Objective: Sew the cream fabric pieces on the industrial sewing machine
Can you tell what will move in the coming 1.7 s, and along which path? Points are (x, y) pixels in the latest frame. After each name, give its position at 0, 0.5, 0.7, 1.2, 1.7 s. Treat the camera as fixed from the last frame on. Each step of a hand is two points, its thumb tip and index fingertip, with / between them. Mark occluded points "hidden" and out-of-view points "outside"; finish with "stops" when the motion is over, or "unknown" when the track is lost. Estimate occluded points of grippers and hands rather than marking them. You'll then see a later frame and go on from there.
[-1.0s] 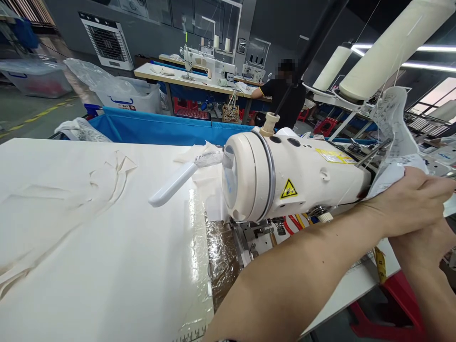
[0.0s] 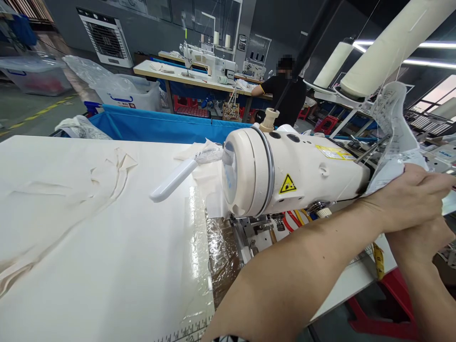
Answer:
printed white paper sheets: (395, 141) (396, 140) (396, 141) (394, 145) (389, 150)
left hand: (430, 191)/(419, 189) (428, 193)/(420, 190) (431, 191)/(423, 190) (435, 206)/(382, 196) (381, 270)/(396, 254)
right hand: (401, 202)/(410, 208) (403, 201)/(412, 207) (403, 202)/(409, 207) (387, 202)/(407, 183) (408, 203)/(412, 189)

